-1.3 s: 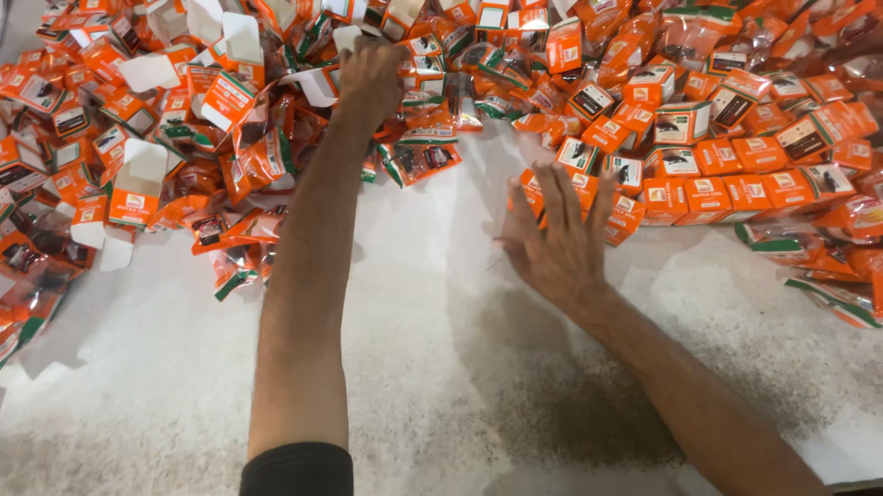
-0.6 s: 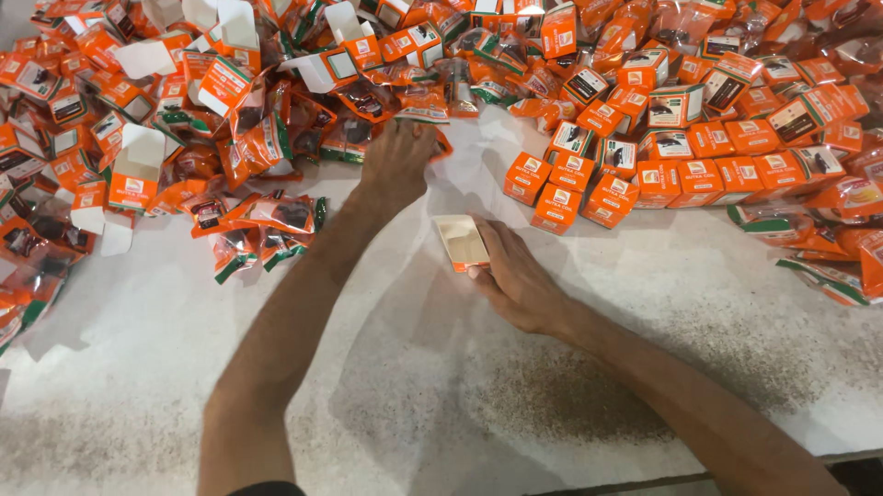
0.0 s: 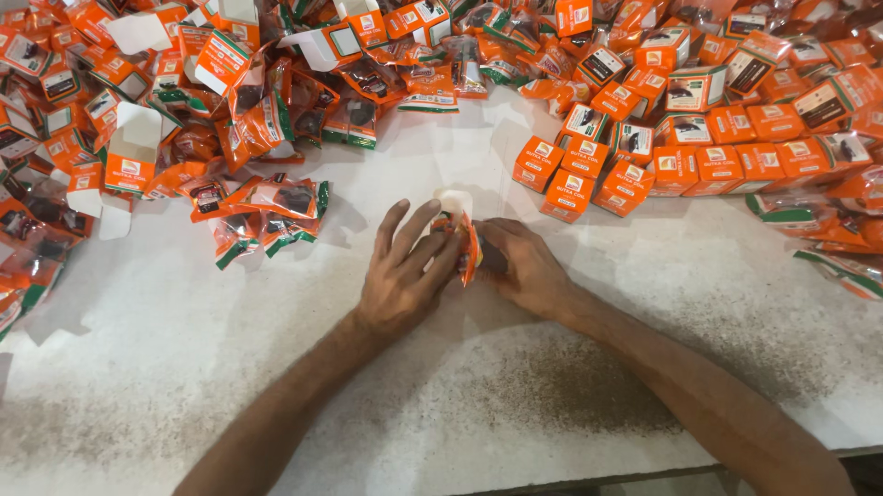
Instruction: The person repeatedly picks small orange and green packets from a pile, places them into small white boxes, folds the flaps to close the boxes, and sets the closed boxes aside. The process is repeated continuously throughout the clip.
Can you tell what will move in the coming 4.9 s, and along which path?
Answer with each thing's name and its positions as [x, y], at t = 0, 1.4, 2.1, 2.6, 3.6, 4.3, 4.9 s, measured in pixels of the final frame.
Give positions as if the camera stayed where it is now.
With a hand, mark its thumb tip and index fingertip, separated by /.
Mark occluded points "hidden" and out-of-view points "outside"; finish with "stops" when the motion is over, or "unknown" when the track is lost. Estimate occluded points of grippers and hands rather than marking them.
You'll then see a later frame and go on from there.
small orange and white box: [464, 237] [459, 248] [467, 251] [536, 171] [546, 116] [594, 136] [587, 137]
left hand: [455, 257]/[463, 231] [438, 228]/[441, 207] [463, 269]/[459, 256] [413, 256]/[407, 223] [412, 269]/[407, 229] [425, 317]/[418, 293] [434, 392]/[432, 364]
right hand: [474, 276]/[470, 226] [480, 265]/[472, 233] [474, 266]/[489, 225] [499, 191]/[513, 140] [510, 141]/[511, 127] [564, 150]/[573, 106] [563, 141]/[575, 99]

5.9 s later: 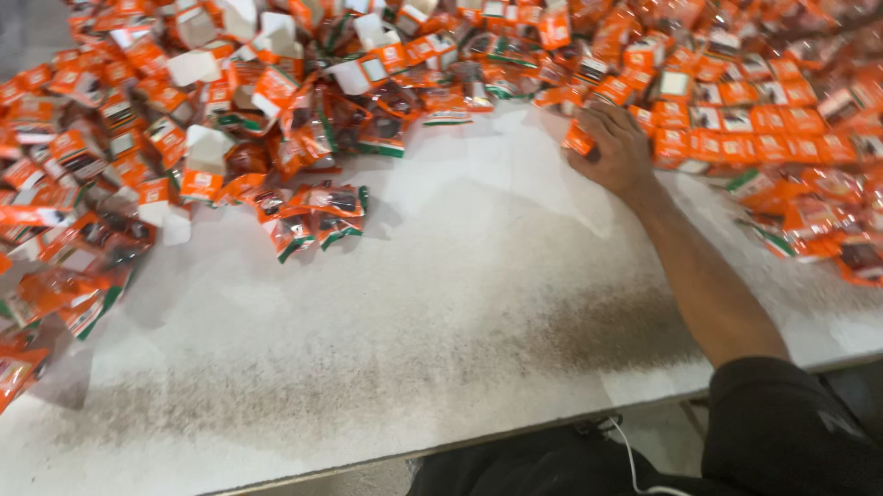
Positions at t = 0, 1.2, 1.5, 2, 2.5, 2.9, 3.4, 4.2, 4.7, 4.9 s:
left hand: [450, 406]/[443, 372] [325, 280]/[282, 236] [225, 49]/[185, 21] [285, 44]/[258, 39] [397, 57]/[394, 36] [360, 12]/[336, 0] [437, 37]/outside [404, 292]/[385, 245] [421, 279]/[367, 226] [411, 293]/[360, 251]
right hand: [568, 151]/[578, 112] [576, 158]/[586, 119] [546, 191]/[559, 144] [555, 201]/[564, 160] [538, 194]/[549, 146] outside outside outside [399, 60]/[406, 71] [415, 54]/[413, 50]

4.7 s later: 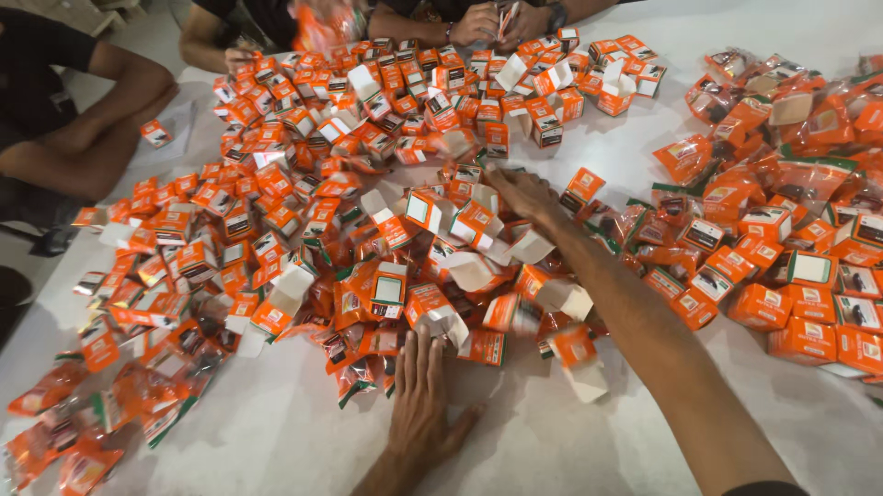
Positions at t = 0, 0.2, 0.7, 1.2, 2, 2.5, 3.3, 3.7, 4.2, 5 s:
small orange and white box: [575, 355] [575, 355] [552, 368] [510, 374] [562, 446] [563, 434] [557, 438] [556, 429] [547, 421] [556, 435]
orange and green packet: hidden hidden hidden [607, 299] [607, 299] [616, 283] [560, 436] [553, 421] [541, 409] hidden
small orange and white box: hidden hidden hidden hidden [432, 254] [470, 254] stops
left hand: [478, 405]/[432, 340] [466, 422]/[420, 371] [552, 393]/[558, 348] [489, 371]/[472, 337] [460, 308]/[422, 252] [586, 283]/[618, 259] [537, 441]/[538, 418] [541, 416]/[522, 371] [537, 408]/[527, 384] [539, 415]/[547, 394]
right hand: [488, 173]/[492, 179] [505, 170]/[502, 163] [561, 202]/[568, 197] [612, 267]/[620, 232] [560, 463]/[561, 403] [559, 455]/[567, 409] [554, 461]/[561, 407] [556, 454]/[561, 407] [581, 462]/[557, 403] [574, 462]/[563, 416]

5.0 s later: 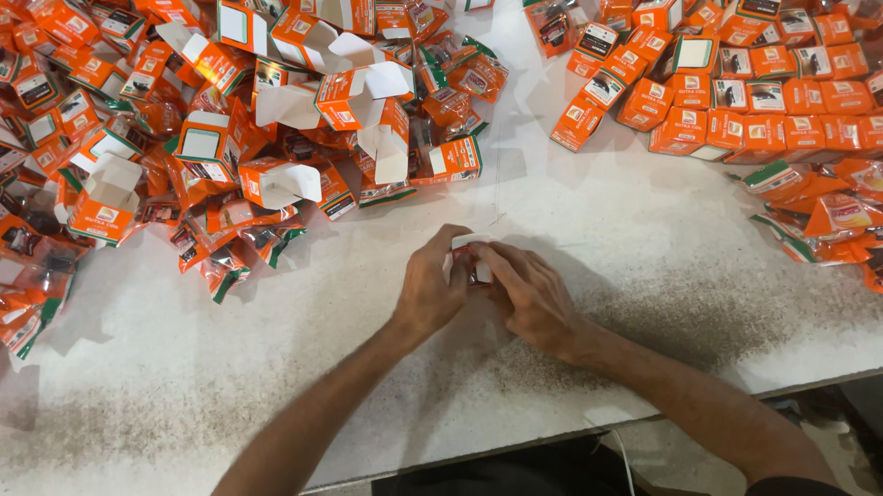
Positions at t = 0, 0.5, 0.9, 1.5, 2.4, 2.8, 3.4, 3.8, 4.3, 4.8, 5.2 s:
small orange and white box: [473, 267] [474, 265] [477, 269] [545, 187] [625, 153] stops
small orange and white box: [385, 142] [385, 142] [385, 142] [385, 142] [482, 257] [477, 260] [474, 265] [471, 260] [469, 262] [481, 265] [475, 272]
orange and green packet: hidden hidden hidden hidden hidden [382, 210] [475, 265] [470, 258] [467, 268] hidden hidden
small orange and white box: [359, 96] [359, 96] [359, 96] [359, 96] [353, 107] [342, 113] stops
left hand: [461, 257]/[466, 237] [469, 289]/[470, 259] [464, 295]/[472, 277] [462, 246]/[467, 216] [394, 193]/[396, 141] [386, 229]/[383, 186] [473, 280]/[462, 264] [471, 256]/[460, 239] [466, 254]/[465, 253] [469, 289]/[469, 262] [460, 293]/[458, 279]
right hand: [497, 291]/[482, 253] [484, 289]/[510, 249] [488, 293]/[505, 257] [510, 233]/[546, 182] [483, 284]/[489, 235] [476, 293]/[481, 248] [481, 292]/[473, 250] [479, 290]/[486, 237] [480, 287]/[475, 254] [489, 288]/[494, 252] [482, 290]/[480, 256]

